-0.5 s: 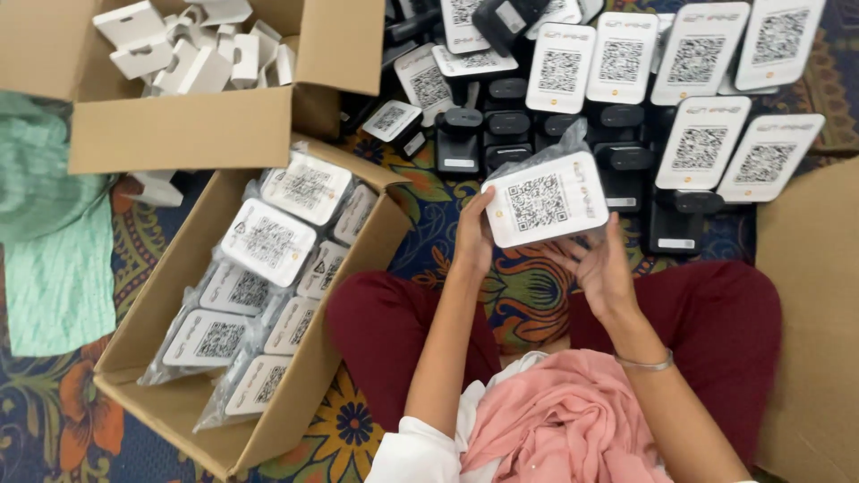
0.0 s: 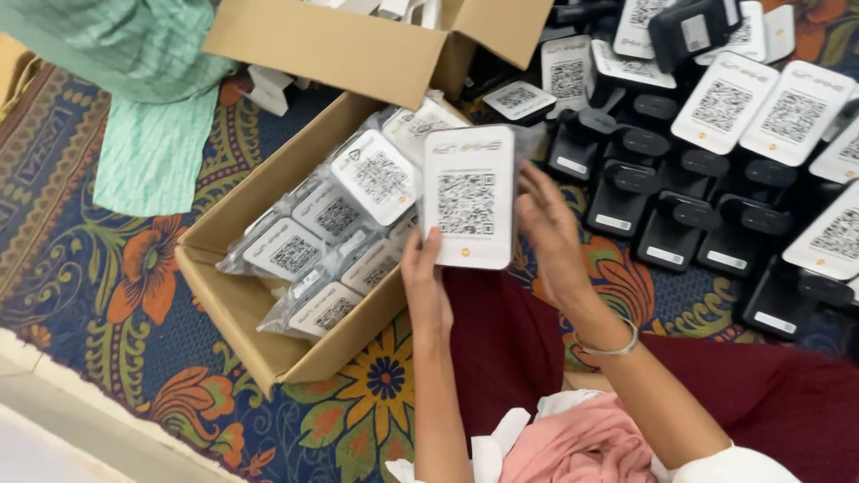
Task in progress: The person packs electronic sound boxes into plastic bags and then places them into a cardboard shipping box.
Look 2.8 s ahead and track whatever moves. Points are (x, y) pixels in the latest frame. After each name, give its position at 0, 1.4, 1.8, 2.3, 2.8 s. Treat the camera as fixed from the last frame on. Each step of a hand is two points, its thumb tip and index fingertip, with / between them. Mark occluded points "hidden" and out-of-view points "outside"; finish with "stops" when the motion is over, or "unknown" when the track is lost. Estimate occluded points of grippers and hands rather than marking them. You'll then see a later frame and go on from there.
white QR-code sound box in a plastic bag: (470, 197) (320, 213) (345, 228) stops
clear empty plastic bag: hidden hidden hidden outside (767, 265)
left hand: (436, 231)/(439, 214) (324, 245)/(309, 262) (614, 219)/(604, 178) outside (692, 270)/(689, 267)
right hand: (532, 196)/(528, 162) (334, 235)/(336, 186) (628, 237)/(638, 213) outside (811, 313)/(819, 296)

